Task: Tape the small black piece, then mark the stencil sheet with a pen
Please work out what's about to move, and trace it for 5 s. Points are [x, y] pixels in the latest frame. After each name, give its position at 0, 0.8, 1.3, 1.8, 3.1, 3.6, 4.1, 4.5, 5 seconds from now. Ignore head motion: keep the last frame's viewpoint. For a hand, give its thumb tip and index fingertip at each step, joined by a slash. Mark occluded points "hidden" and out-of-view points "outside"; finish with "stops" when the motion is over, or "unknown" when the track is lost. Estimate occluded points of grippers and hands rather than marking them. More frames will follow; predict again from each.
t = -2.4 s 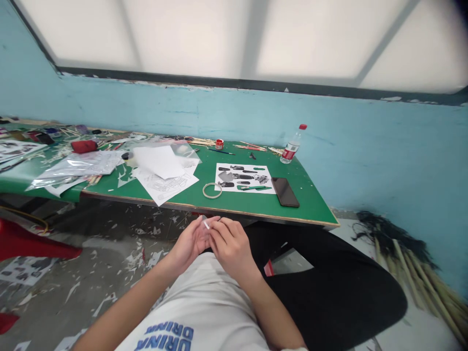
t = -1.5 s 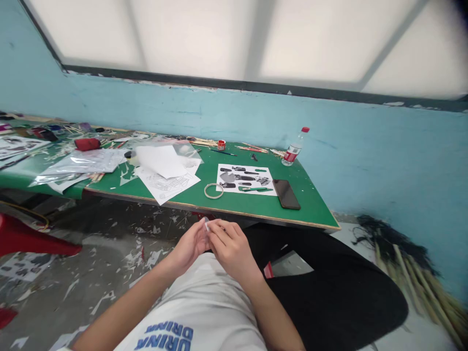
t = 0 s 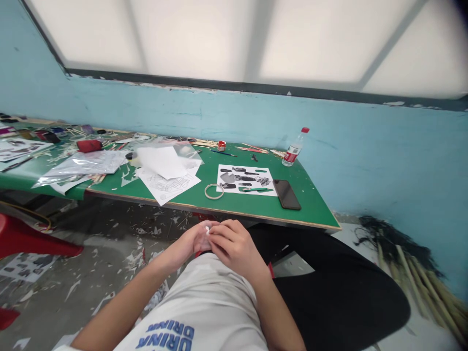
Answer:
small black striped piece: hidden hidden hidden hidden [222, 251] [221, 237] [218, 238] [230, 237] [216, 240]
small translucent plastic piece: [207, 230] [204, 225] [206, 225] [208, 230] [212, 241] [210, 231] [210, 231] [209, 228] [213, 228]
left hand: [212, 230]/[221, 228] [209, 239]/[215, 229] [210, 233]/[215, 224] unknown
right hand: [211, 240]/[206, 241] [209, 238]/[203, 238] [212, 239]/[204, 237] [214, 235]/[209, 237] [239, 217]/[238, 218] unknown

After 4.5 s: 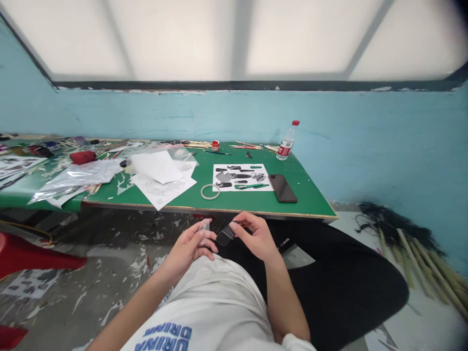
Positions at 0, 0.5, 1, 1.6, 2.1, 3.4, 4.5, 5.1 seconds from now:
small black striped piece: [225, 235] [212, 240] stops
left hand: [210, 231]/[212, 221] [210, 247]/[219, 229] [218, 243]/[219, 239] [218, 243]/[221, 234] [214, 235]/[219, 237] [215, 246]/[219, 235] [221, 244]/[220, 233] [216, 242]/[218, 233]
right hand: [229, 223]/[230, 227] [211, 227]/[219, 234] [212, 228]/[216, 233] [212, 227]/[218, 233] [212, 227]/[219, 233] [221, 235]/[207, 228] [218, 241]/[210, 234] [216, 240]/[209, 233]

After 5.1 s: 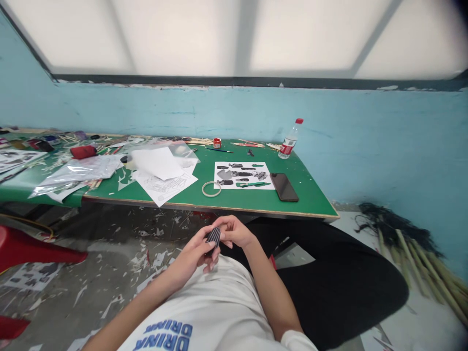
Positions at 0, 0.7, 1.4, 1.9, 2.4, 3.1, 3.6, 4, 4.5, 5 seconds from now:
small black striped piece: [214, 238] [214, 242] [219, 241] [221, 243] [219, 247] [221, 244] [218, 240] [212, 237] [218, 230] [215, 226]
left hand: [218, 239]/[219, 231] [215, 233]/[220, 233] [216, 234]/[223, 231] [219, 239]/[228, 244] unknown
right hand: [218, 238]/[210, 230] [222, 243]/[209, 235] [218, 231]/[214, 236] [227, 240]/[214, 237] [219, 234]/[230, 248] [230, 230]/[216, 232] [222, 233]/[215, 235] [215, 229]/[225, 238] [218, 218]/[223, 228] [216, 218]/[222, 233]

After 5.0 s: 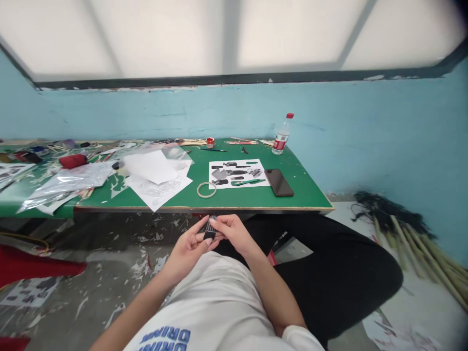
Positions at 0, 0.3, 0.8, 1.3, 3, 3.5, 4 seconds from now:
small black striped piece: [211, 228] [212, 232] [220, 247] [221, 233] [385, 260] [385, 252] [386, 251]
left hand: [215, 239]/[210, 215] [217, 238]/[214, 217] [225, 253]/[223, 264] [219, 240]/[208, 216] [270, 132]/[264, 139] unknown
right hand: [210, 220]/[217, 234] [214, 221]/[221, 233] [219, 243]/[228, 246] [215, 245]/[234, 245] [372, 241]/[367, 254] [375, 241]/[375, 252] [377, 238]/[381, 253]

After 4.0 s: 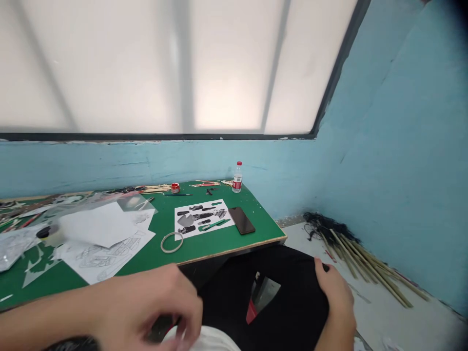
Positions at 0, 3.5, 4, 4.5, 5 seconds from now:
translucent stencil sheet: [110, 212] hidden [135, 168] [190, 215] [190, 216]
green pen-like craft knife: [214, 224] [206, 236] [209, 240] [212, 244] [214, 248]
thin roll of tape: [172, 243] [172, 243] [170, 243] [177, 245] [221, 232]
right hand: [317, 257]/[325, 270] [210, 236]/[208, 229] [179, 257]/[177, 248] [185, 257]/[182, 249] [224, 248]/[222, 241]

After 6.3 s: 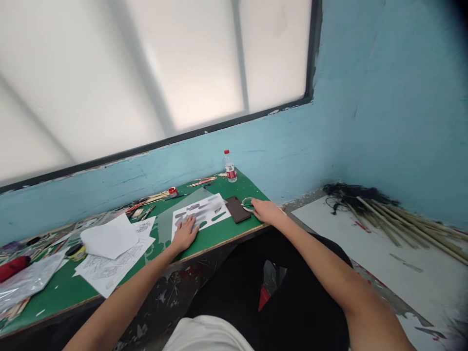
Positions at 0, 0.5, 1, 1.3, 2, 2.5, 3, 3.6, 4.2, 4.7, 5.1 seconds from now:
translucent stencil sheet: [186, 217] [182, 222] [184, 215] [175, 202] [146, 160] [139, 151] [140, 163] [139, 166] [129, 169] [164, 198] [182, 227]
green pen-like craft knife: hidden [265, 200] [307, 187] [310, 194] [270, 203] [259, 181] [248, 197] [247, 203] [246, 203] [235, 213] [226, 223]
left hand: [199, 230]/[197, 221] [195, 237]/[194, 227] [190, 231]/[188, 224] [145, 192]/[148, 187] [120, 169]/[122, 159] [122, 162]/[122, 153] [128, 174]/[130, 166] [125, 178]/[128, 170] [112, 180]/[115, 170] [137, 193]/[137, 189] [163, 211]/[161, 208]

